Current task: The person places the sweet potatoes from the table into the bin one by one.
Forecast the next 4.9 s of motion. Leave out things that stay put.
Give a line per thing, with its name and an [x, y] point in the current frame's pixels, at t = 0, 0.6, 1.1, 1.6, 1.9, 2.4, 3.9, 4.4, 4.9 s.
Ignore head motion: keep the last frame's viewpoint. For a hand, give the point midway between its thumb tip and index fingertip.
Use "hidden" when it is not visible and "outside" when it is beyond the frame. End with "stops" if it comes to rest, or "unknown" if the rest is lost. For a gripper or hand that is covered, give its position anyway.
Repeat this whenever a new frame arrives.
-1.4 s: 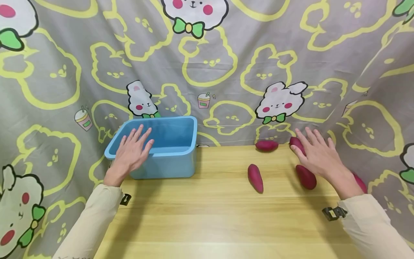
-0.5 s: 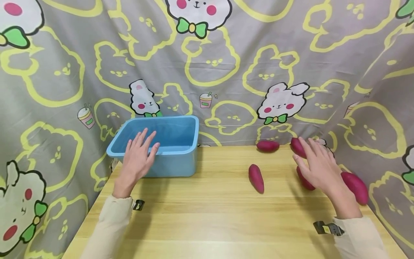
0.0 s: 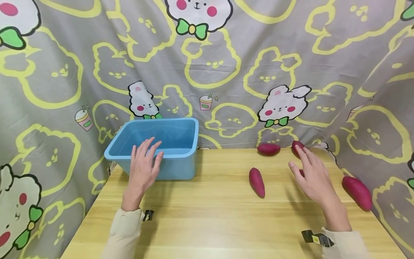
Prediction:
left hand: [161, 148] [168, 154] [167, 158] stops
right hand: [296, 155] [290, 155] [283, 159] [271, 163] [265, 166] [261, 170] [254, 175] [254, 175] [257, 173]

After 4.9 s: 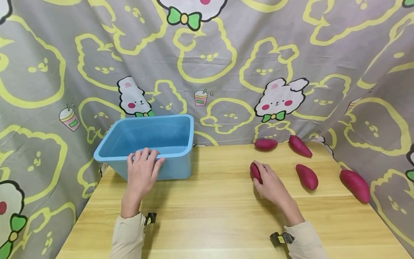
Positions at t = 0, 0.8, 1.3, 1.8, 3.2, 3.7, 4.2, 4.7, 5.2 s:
slender purple sweet potato: [257, 176] [261, 171] [262, 170] [263, 168] [259, 162] [254, 159] [251, 158] [247, 157] [241, 154]
right hand: [256, 170] [260, 167] [260, 166] [262, 164] [258, 159] [253, 156] [249, 156] [245, 154] [239, 152]

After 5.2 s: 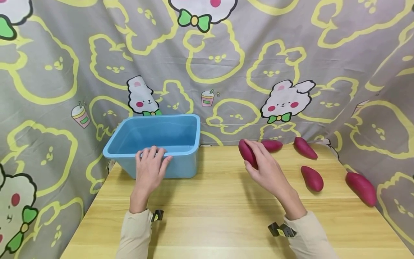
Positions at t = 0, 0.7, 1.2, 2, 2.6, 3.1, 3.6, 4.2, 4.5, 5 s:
slender purple sweet potato: [248, 154] [241, 151] [235, 151] [219, 149] [207, 143] [197, 140] [188, 138] [181, 138] [180, 140] hidden
right hand: [246, 152] [239, 148] [232, 149] [216, 147] [204, 142] [193, 140] [185, 138] [179, 139] [178, 142] [177, 145]

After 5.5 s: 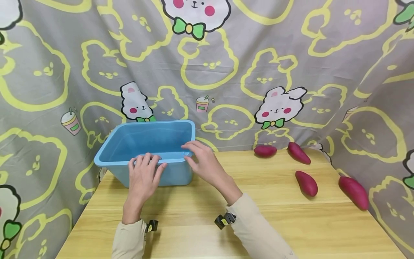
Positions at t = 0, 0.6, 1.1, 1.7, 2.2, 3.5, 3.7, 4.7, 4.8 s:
right hand: [182, 153] [201, 161] [213, 163] [230, 163] [248, 159] [285, 158] [289, 160] [301, 168] [301, 169]

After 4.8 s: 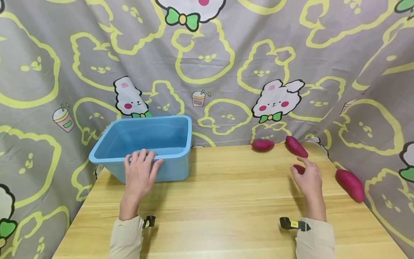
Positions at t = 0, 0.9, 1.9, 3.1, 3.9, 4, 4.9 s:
plump purple sweet potato: [303, 176] [304, 175] [305, 175] [302, 163] [294, 156] [293, 155] [286, 152]
right hand: [298, 164] [301, 170] [304, 172] [302, 159] [293, 153] [292, 152] [284, 150]

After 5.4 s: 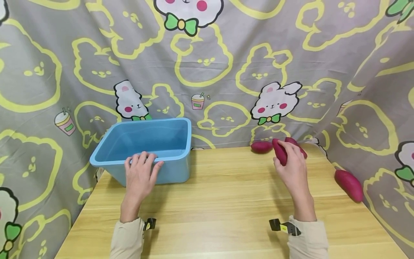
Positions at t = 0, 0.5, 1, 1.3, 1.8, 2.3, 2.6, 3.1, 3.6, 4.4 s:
plump purple sweet potato: [281, 153] [276, 153] [271, 153] [267, 153] [262, 154] [256, 154] [253, 155] [247, 156] [241, 157] [230, 152]
right hand: [279, 151] [274, 151] [269, 151] [265, 152] [260, 152] [254, 154] [250, 155] [244, 156] [238, 156] [227, 150]

